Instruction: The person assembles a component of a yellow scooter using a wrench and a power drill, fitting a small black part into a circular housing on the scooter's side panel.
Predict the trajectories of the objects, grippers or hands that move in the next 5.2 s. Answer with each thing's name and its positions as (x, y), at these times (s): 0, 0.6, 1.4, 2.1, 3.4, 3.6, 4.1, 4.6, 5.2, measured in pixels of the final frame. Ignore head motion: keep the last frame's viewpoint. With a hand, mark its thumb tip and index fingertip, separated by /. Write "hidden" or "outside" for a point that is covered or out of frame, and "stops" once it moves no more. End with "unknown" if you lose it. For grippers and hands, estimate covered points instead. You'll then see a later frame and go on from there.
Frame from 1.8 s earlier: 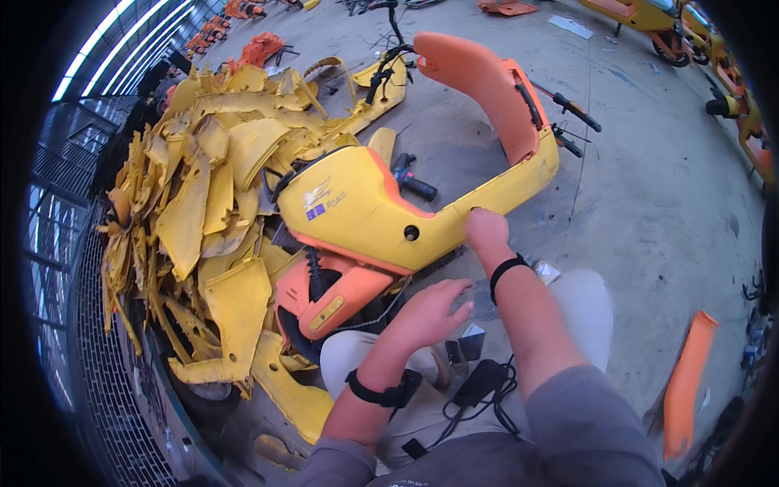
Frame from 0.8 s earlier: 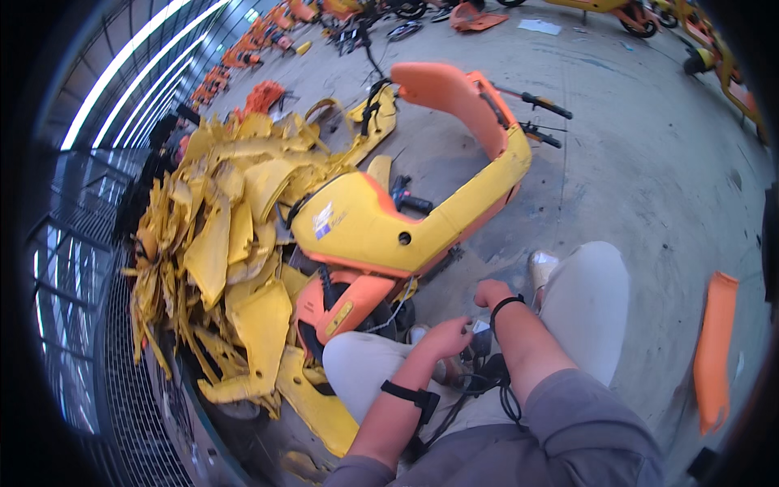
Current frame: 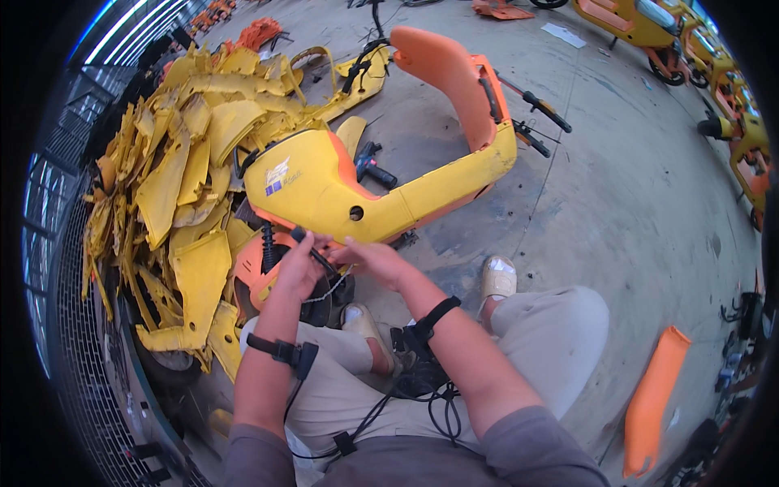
black ring wrench: (315, 253) (323, 200) (320, 194) (309, 193) (293, 289) (301, 281) (357, 312) (305, 338) (175, 245)
teal and black cordless drill: (371, 168) (371, 168) (383, 167) (374, 158) (82, 217) hidden (396, 233) (362, 226) (428, 205)
left hand: (310, 233)/(325, 236) (315, 183)/(323, 184) (316, 188)/(327, 189) (311, 186)/(323, 187) (292, 278)/(298, 279) (303, 269)/(310, 274) (355, 302)/(361, 308) (294, 315)/(299, 316) (161, 227)/(171, 219)
right hand: (352, 237)/(338, 255) (414, 157)/(402, 152) (398, 172)/(400, 170) (390, 169)/(395, 158) (611, 54)/outside unknown

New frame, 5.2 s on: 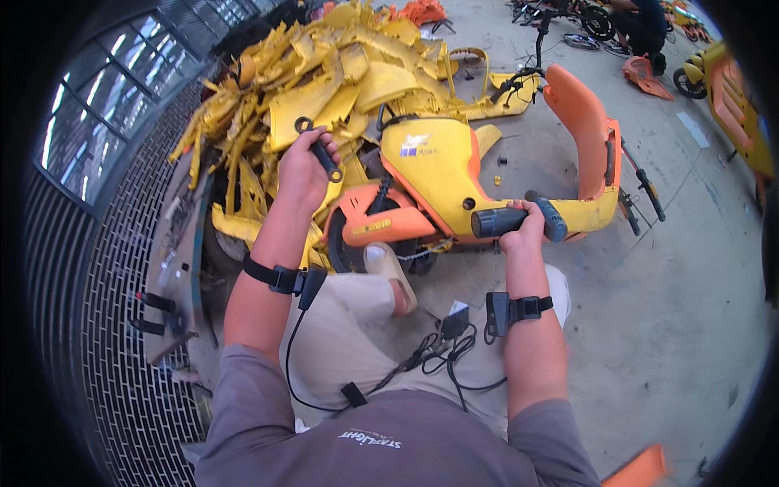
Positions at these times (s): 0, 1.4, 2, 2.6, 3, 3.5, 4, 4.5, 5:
black ring wrench: (320, 151) (290, 178) (344, 198) (315, 197) (315, 196) (324, 196) (306, 215) (334, 209) (340, 200)
teal and black cordless drill: (523, 219) (503, 223) (499, 229) (494, 222) (500, 223) (512, 223) (506, 217) (527, 233) (505, 232)
left hand: (316, 131)/(326, 131) (278, 162)/(286, 154) (337, 180)/(348, 180) (304, 182)/(319, 179) (303, 185)/(319, 182) (310, 188)/(323, 185) (297, 200)/(306, 197) (329, 207)/(340, 203) (334, 196)/(348, 192)
right hand: (522, 202)/(521, 204) (497, 207)/(497, 207) (489, 219)/(494, 217) (481, 209)/(484, 211) (487, 216)/(490, 217) (497, 217)/(500, 218) (489, 206)/(491, 208) (525, 212)/(525, 214) (496, 220)/(499, 221)

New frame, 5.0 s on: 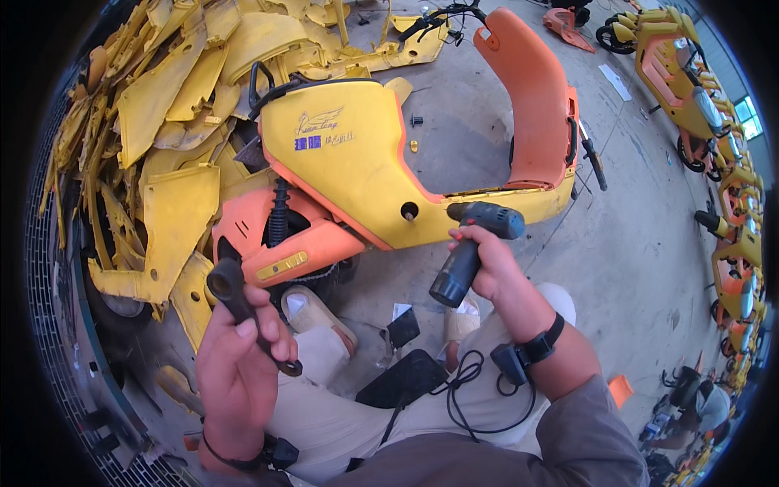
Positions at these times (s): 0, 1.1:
teal and black cordless drill: (475, 245) (439, 231)
left hand: (243, 323)/(258, 292) (243, 306)/(259, 279)
right hand: (462, 231)/(461, 228) (421, 220)/(423, 220)

